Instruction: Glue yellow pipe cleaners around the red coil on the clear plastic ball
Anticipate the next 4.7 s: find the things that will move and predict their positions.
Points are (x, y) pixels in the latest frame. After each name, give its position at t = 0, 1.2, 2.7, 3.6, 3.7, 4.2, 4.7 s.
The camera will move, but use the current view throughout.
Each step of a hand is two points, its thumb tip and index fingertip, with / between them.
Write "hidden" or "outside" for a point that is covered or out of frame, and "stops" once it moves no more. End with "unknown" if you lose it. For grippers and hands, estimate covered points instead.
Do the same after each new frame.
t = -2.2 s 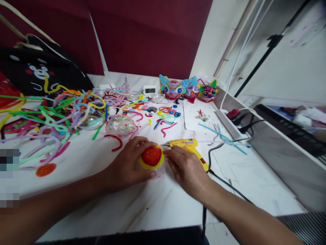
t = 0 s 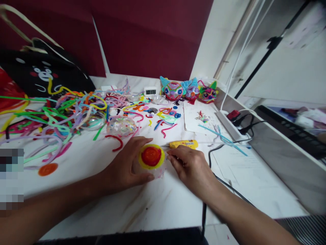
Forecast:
clear plastic ball with red coil: (152, 161) (149, 164) (148, 164) (148, 162) (148, 160) (148, 161) (152, 152)
left hand: (154, 179)/(153, 143) (150, 176)/(152, 139) (149, 184)/(147, 140) (144, 191)/(143, 146) (143, 193)/(144, 146) (143, 192)/(143, 146) (146, 187)/(145, 139)
right hand: (170, 155)/(164, 157) (191, 156)/(191, 149) (195, 151)/(195, 144) (196, 152)/(193, 148) (196, 152)/(194, 148) (196, 153)/(192, 149) (197, 148)/(194, 149)

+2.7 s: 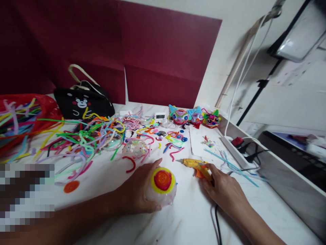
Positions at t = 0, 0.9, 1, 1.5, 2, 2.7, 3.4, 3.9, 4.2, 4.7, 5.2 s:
clear plastic ball with red coil: (161, 187) (160, 187) (160, 186) (160, 186) (164, 178) stops
yellow hot glue gun: (197, 166) (198, 166) (197, 166) (196, 166) (197, 164) (197, 165) (198, 165) (200, 160) stops
curved pink pipe cleaner: (148, 136) (148, 136) (148, 136) (148, 136) (148, 136) (148, 136) (150, 129) (184, 143) (192, 143) (193, 144) (183, 159)
left hand: (158, 212)/(158, 162) (153, 219)/(154, 168) (152, 221)/(155, 168) (151, 220)/(154, 168) (156, 214)/(156, 161) (142, 139)/(141, 134) (144, 130)/(143, 125) (167, 138)/(163, 146) (184, 142)/(180, 145) (182, 143)/(181, 147) (173, 157)/(176, 163)
right hand: (204, 177)/(203, 169) (206, 178)/(202, 173) (206, 178)/(202, 173) (205, 179)/(201, 174) (206, 174)/(203, 174) (206, 175)/(204, 176) (206, 173)/(204, 174) (195, 160)/(192, 156) (186, 150)/(189, 160) (184, 151)/(193, 164) (177, 167)/(184, 180)

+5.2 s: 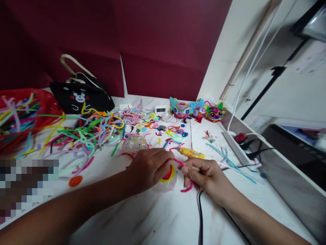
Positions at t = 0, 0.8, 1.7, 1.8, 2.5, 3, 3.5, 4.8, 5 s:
curved pink pipe cleaner: (179, 163) (176, 154) (156, 130) (160, 138) stops
long yellow pipe cleaner: (117, 122) (117, 122) (114, 109) (114, 106) (150, 119) (165, 123) (174, 137) (178, 142) (178, 143)
left hand: (170, 157)/(173, 163) (165, 148)/(169, 153) (114, 105)/(111, 113) (111, 99)/(109, 108) (140, 127)/(142, 122) (143, 131)/(143, 138) (148, 136)/(148, 141) (145, 144)/(141, 144) (147, 144)/(141, 145)
right hand: (173, 169)/(180, 180) (168, 158)/(178, 169) (165, 128)/(164, 131) (162, 127)/(159, 125) (148, 117)/(149, 123) (173, 116)/(178, 124) (203, 133)/(201, 142) (212, 137)/(215, 147) (211, 138)/(212, 145)

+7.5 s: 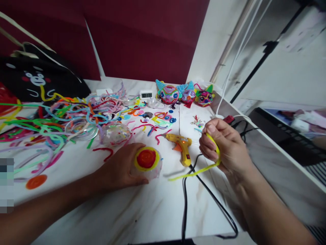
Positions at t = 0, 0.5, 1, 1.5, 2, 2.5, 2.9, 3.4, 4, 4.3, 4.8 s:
clear plastic ball with red coil: (147, 163) (146, 162) (144, 159) (142, 154) (139, 149) (141, 151) (141, 153) (143, 154) stops
yellow hot glue gun: (181, 142) (181, 142) (181, 142) (181, 142) (181, 142) (181, 142) (181, 142) (181, 142) (173, 141) (169, 131) (165, 129)
long yellow pipe cleaner: (212, 165) (193, 165) (188, 163) (187, 179) (177, 179) (178, 177) (192, 171) (180, 191) stops
left hand: (146, 181)/(145, 147) (148, 180)/(147, 144) (149, 176)/(146, 142) (146, 173)/(140, 136) (144, 167)/(137, 130) (148, 162)/(140, 132) (148, 163)/(141, 133) (147, 170)/(142, 132) (143, 169)/(142, 132) (144, 169)/(141, 131) (146, 169)/(143, 136)
right hand: (205, 126)/(209, 135) (180, 145)/(180, 149) (174, 147)/(178, 156) (164, 160)/(170, 154) (155, 157)/(164, 151) (148, 162)/(157, 150) (152, 188)/(148, 168) (189, 147)/(187, 149) (183, 149)/(191, 153) (183, 140)/(194, 146) (190, 144)/(196, 137)

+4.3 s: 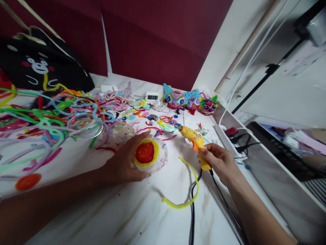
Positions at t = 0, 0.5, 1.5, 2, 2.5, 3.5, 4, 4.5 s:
clear plastic ball with red coil: (150, 155) (150, 155) (151, 159) stops
yellow hot glue gun: (194, 139) (195, 138) (190, 166) (184, 165) (181, 164) (179, 164) (183, 169) (183, 168)
left hand: (148, 174)/(149, 134) (150, 174)/(152, 139) (153, 179)/(155, 144) stops
right hand: (194, 147)/(201, 154) (204, 153)/(205, 146) (194, 178)/(198, 169) (193, 178)/(192, 172) (192, 178)/(192, 169) (195, 178)/(193, 170) (194, 183)/(192, 178) (194, 180)/(193, 174)

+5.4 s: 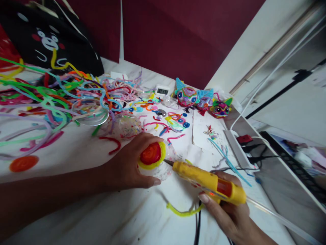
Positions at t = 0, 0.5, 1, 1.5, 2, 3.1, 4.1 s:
yellow hot glue gun: (209, 182) (209, 183) (211, 178) (212, 177) (211, 183) (212, 180) (217, 156)
left hand: (158, 181)/(162, 143) (158, 179)/(162, 141) (156, 182)/(165, 145) (156, 184)/(165, 147) (157, 180)/(163, 143) (156, 180)/(164, 145) (154, 176)/(162, 141)
right hand: (201, 193)/(202, 185) (202, 194)/(202, 185) (207, 188)/(206, 183) (208, 186)/(208, 182) (206, 192)/(203, 187) (207, 189)/(205, 186) (211, 168)/(211, 169)

